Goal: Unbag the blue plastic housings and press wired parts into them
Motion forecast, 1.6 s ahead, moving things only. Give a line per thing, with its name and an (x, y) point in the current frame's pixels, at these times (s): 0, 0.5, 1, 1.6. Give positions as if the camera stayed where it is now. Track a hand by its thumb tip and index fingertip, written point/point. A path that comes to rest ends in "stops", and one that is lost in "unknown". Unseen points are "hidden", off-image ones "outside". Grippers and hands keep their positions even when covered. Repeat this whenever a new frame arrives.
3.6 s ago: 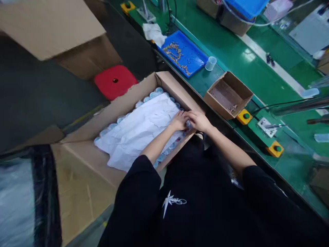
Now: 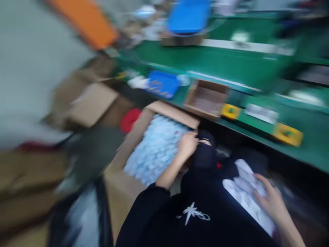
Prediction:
white paper sheet: (247, 193) (152, 212) (63, 230) (63, 230)
right hand: (251, 178)/(251, 169) (161, 170)/(154, 167) (198, 149)/(199, 147) (211, 152)/(213, 152)

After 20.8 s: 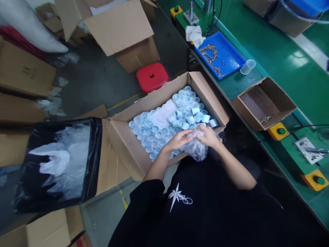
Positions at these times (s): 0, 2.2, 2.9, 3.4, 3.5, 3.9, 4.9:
bunch of clear plastic bags: (197, 146) hidden (215, 152) (187, 141) (188, 145) (185, 154) (185, 150)
left hand: (188, 134)/(191, 130) (180, 129)/(184, 128) (175, 128)/(181, 127) (171, 141)/(173, 138) (165, 141)/(164, 139) (163, 141)/(162, 139) (158, 137)/(156, 136)

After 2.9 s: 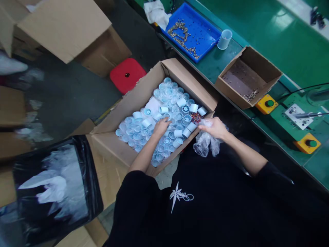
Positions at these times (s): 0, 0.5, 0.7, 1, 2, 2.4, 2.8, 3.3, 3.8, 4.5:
bunch of clear plastic bags: (207, 141) (176, 137) (178, 141) (178, 150) (176, 146) (175, 146) (174, 153) (184, 149) stops
blue plastic housing: hidden hidden hidden hidden hidden (139, 135) (158, 134) hidden hidden hidden
left hand: (165, 125)/(171, 122) (162, 140)/(164, 136) (156, 142)/(156, 139) (153, 142)/(152, 140) (145, 140)/(144, 139) (138, 141)/(137, 142) (146, 145)/(153, 147) (177, 114)/(179, 114) (180, 111)/(181, 112) (177, 112)/(178, 112)
right hand: (198, 126)/(207, 129) (164, 121)/(168, 126) (164, 125)/(171, 128) (164, 140)/(169, 135) (165, 136)/(166, 131) (167, 130)/(174, 132) (161, 138)/(162, 131) (182, 138)/(179, 140) (182, 141)/(180, 142) (182, 142)/(180, 142)

